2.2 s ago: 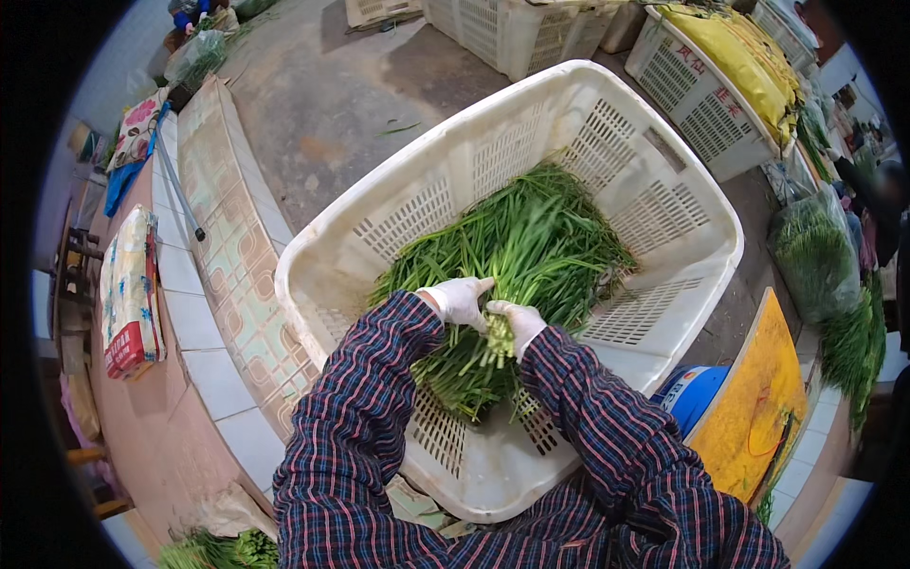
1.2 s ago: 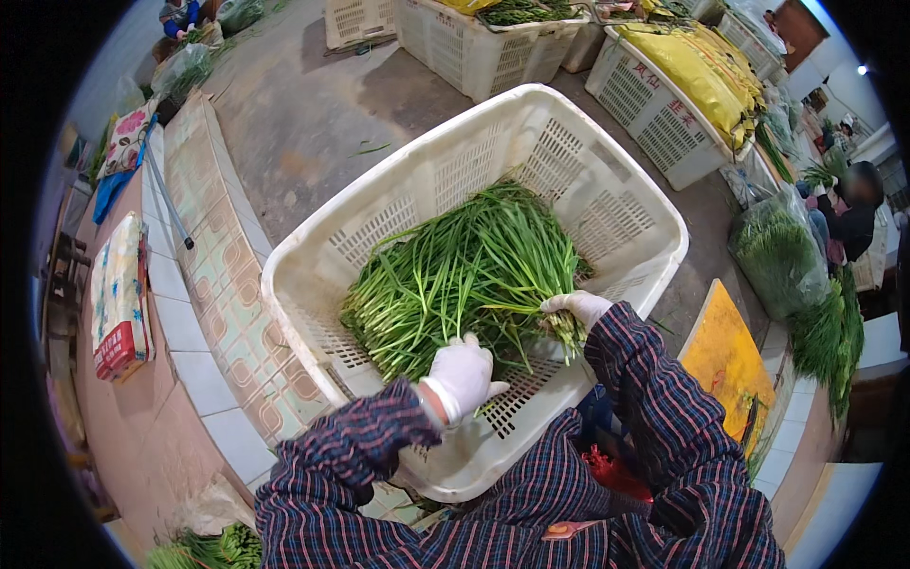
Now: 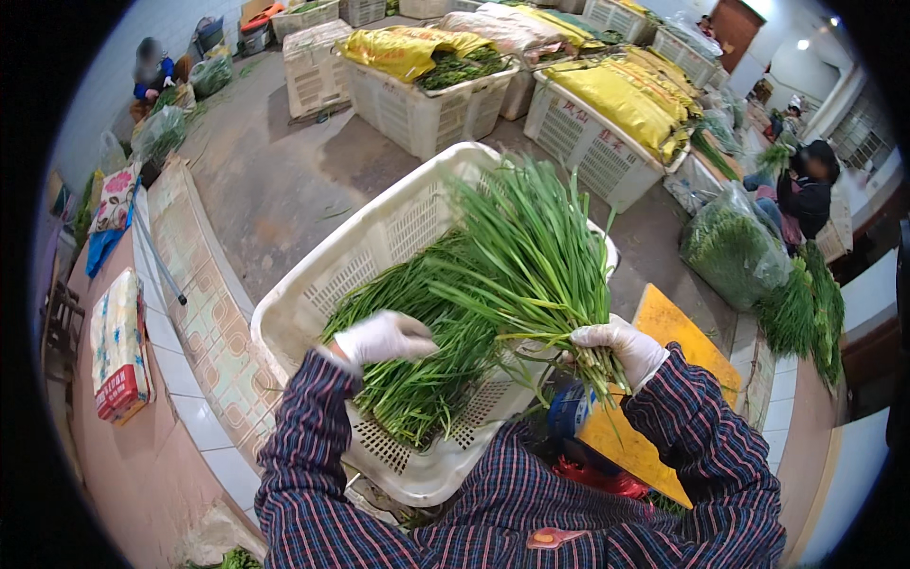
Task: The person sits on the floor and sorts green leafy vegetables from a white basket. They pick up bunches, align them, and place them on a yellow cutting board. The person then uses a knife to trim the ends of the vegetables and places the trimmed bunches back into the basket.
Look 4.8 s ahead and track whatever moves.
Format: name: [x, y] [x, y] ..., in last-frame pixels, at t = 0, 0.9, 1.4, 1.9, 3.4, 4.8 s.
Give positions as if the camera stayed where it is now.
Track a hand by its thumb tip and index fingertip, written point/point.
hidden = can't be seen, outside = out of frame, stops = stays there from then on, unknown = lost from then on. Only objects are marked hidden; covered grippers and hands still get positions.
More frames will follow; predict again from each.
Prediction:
bunch of green garlic chives: [547, 277] [383, 418] [326, 462] [297, 430] [295, 428] [691, 515]
left hand: [433, 348]/[429, 338] [384, 475]/[455, 427] [334, 469]/[375, 465] [303, 469]/[351, 435] outside/[289, 552] [623, 567]/[634, 564]
right hand: [575, 336]/[560, 323] [450, 543]/[478, 456] [387, 423]/[372, 456] [467, 360]/[476, 342] [265, 461]/[262, 442] [716, 552]/[771, 489]

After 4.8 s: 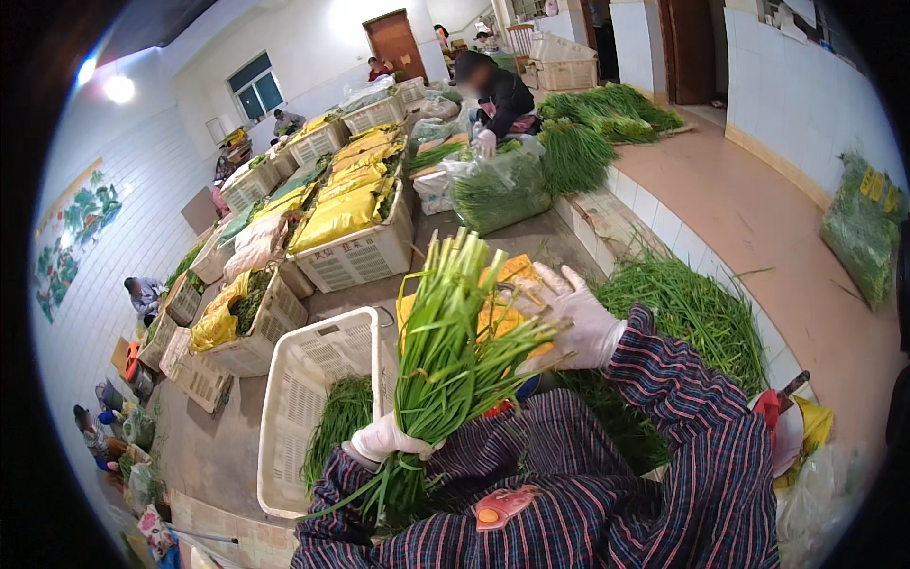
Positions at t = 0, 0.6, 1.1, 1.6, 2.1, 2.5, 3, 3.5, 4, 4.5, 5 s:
bunch of green garlic chives: [434, 381] [482, 400] [498, 403] [489, 402] [497, 400] [497, 398] [510, 394] [491, 396] [499, 394] [505, 404] [516, 406]
left hand: [438, 445]/[443, 438] [453, 467]/[470, 454] [465, 462]/[481, 450] [458, 460]/[476, 444] [482, 461]/[497, 436] [483, 461]/[496, 433] [499, 457]/[512, 422] [478, 454]/[493, 442] [473, 464]/[493, 450] [474, 474]/[500, 451] [479, 478]/[498, 464]
right hand: [522, 373]/[515, 295] [613, 344]/[618, 347] [562, 371]/[549, 359] [608, 362]/[618, 325] [613, 333]/[613, 328] [605, 327]/[625, 299] [580, 333]/[590, 330] [637, 344]/[655, 317] [675, 329]/[676, 336] [609, 341]/[609, 349] [610, 352]/[605, 362]

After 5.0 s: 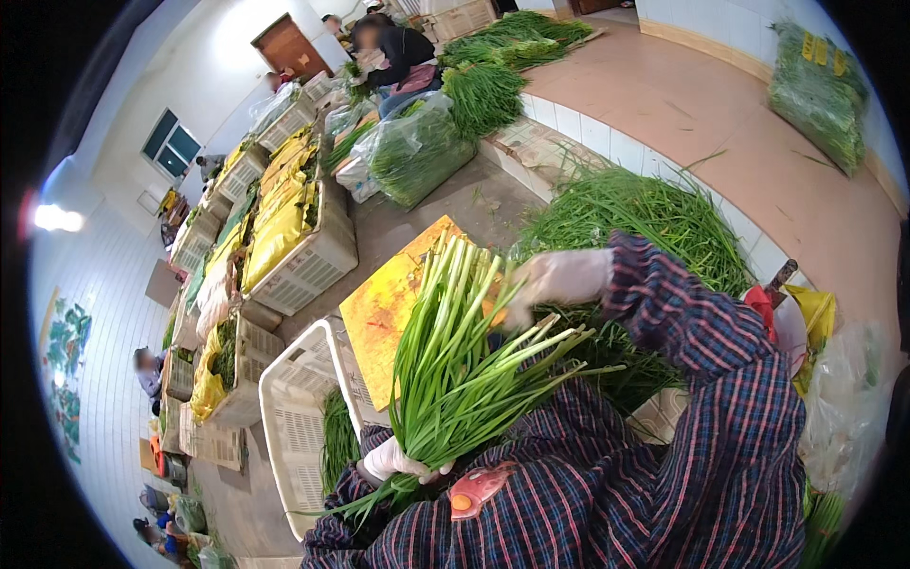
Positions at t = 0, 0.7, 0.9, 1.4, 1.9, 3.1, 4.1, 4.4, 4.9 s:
bunch of green garlic chives: [448, 391] [453, 399] [451, 400] [454, 396] [460, 399] [378, 333] [415, 331] [383, 317] [389, 338]
left hand: [433, 474]/[450, 454] [436, 482]/[458, 453] [432, 480]/[453, 453] [445, 474]/[463, 449] [453, 471]/[467, 440] [346, 388]/[354, 345] [379, 391]/[381, 329] [351, 367]/[349, 310] [363, 371]/[366, 311]
right hand: [516, 313]/[520, 322] [508, 324]/[521, 336] [553, 246]/[558, 246] [506, 318]/[504, 292] [500, 349]/[491, 328] [674, 218]/[686, 233] [526, 252]/[536, 248] [597, 234]/[605, 178] [485, 314]/[473, 291]

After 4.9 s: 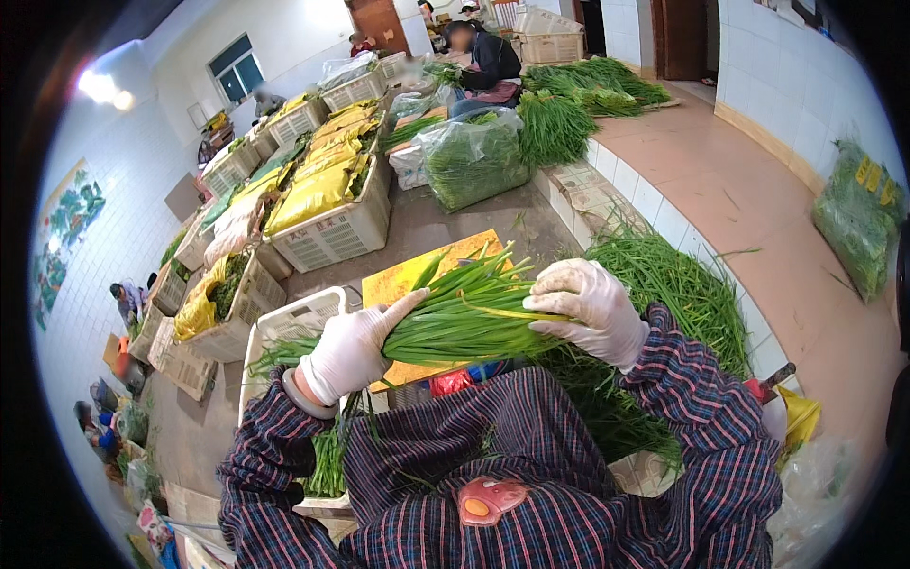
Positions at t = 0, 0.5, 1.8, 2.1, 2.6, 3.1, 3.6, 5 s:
bunch of green garlic chives: [434, 324] [426, 306] [430, 318] [443, 321] [447, 327] [452, 332] [448, 327] [457, 309]
left hand: [394, 347]/[422, 291] [375, 322]/[398, 283] [377, 326]/[414, 297] [381, 325]/[425, 301] [385, 327]/[426, 305] [385, 328]/[432, 314] [378, 327]/[418, 301] [382, 313]/[429, 283]
right hand: [539, 330]/[537, 306] [636, 328]/[636, 327] [562, 286]/[572, 289] [617, 298]/[631, 291] [636, 301]/[641, 295] [600, 295]/[599, 305] [631, 246]/[628, 265] [578, 332]/[567, 303]

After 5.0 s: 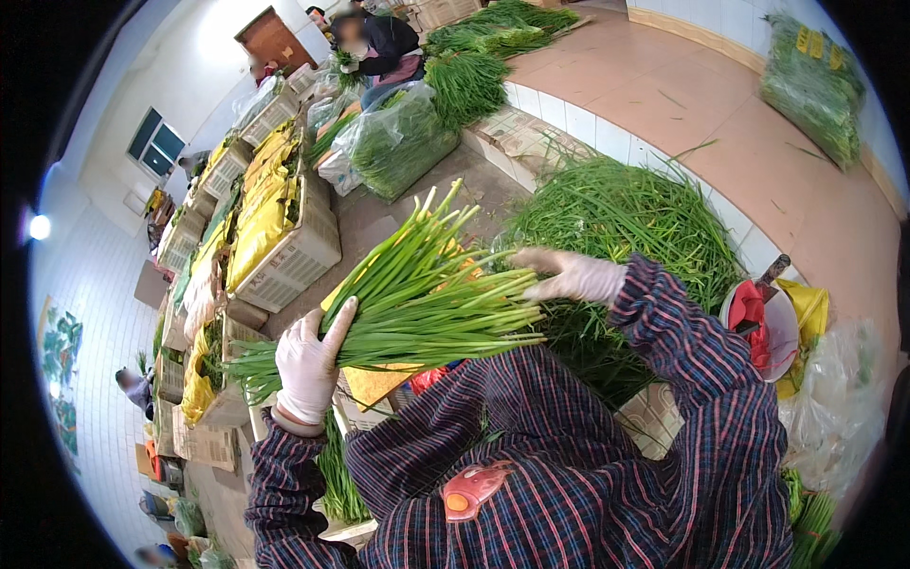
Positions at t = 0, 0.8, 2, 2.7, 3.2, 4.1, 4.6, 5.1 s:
bunch of green garlic chives: [391, 313] [375, 308] [371, 328] [416, 311] [454, 372] [461, 388] [458, 404] [452, 410]
left hand: [324, 342]/[351, 299] [318, 337]/[344, 295] [327, 341]/[350, 300] [403, 376]/[412, 353] [450, 430]/[458, 416] [454, 455]/[465, 434] [444, 458]/[456, 441] [443, 463]/[459, 448]
right hand: [525, 296]/[509, 264] [516, 303]/[507, 313] [513, 281]/[518, 272] [503, 341]/[452, 328] [610, 255]/[604, 242] [511, 373]/[519, 363] [576, 285]/[594, 301] [543, 363]/[541, 332]

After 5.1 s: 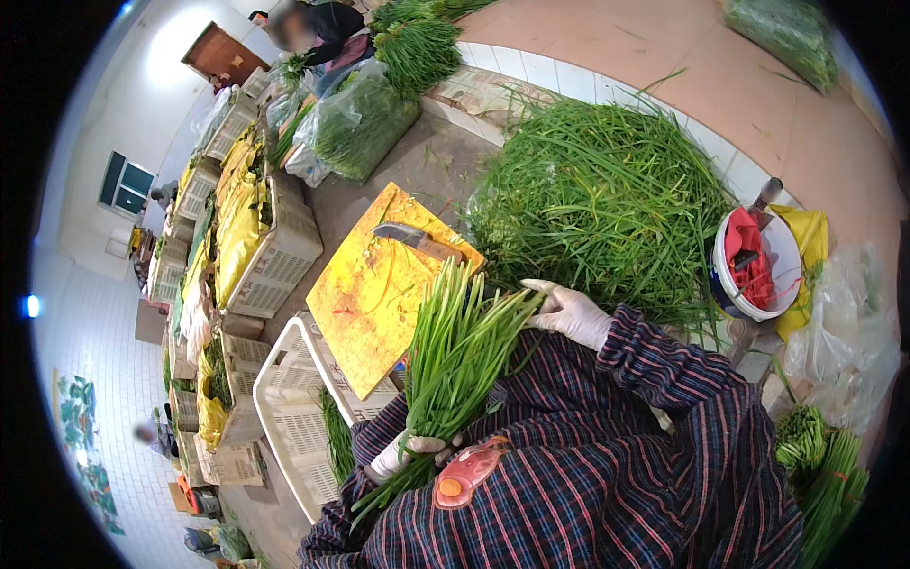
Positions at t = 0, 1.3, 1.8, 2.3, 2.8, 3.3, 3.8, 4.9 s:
bunch of green garlic chives: [444, 387] [444, 391] [433, 388] [430, 390] [402, 358] [469, 389] [475, 389] [492, 371]
left hand: [443, 444]/[458, 426] [449, 449]/[463, 433] [438, 454]/[455, 438] [422, 453]/[441, 436] [404, 433]/[421, 407] [468, 457]/[459, 398] [308, 383]/[333, 287] [484, 336]/[519, 313]
right hand: [531, 322]/[524, 289] [538, 319]/[534, 307] [559, 300]/[561, 298] [587, 267]/[585, 272] [497, 389]/[439, 335] [541, 329]/[492, 301] [523, 319]/[464, 307] [498, 268]/[482, 255]

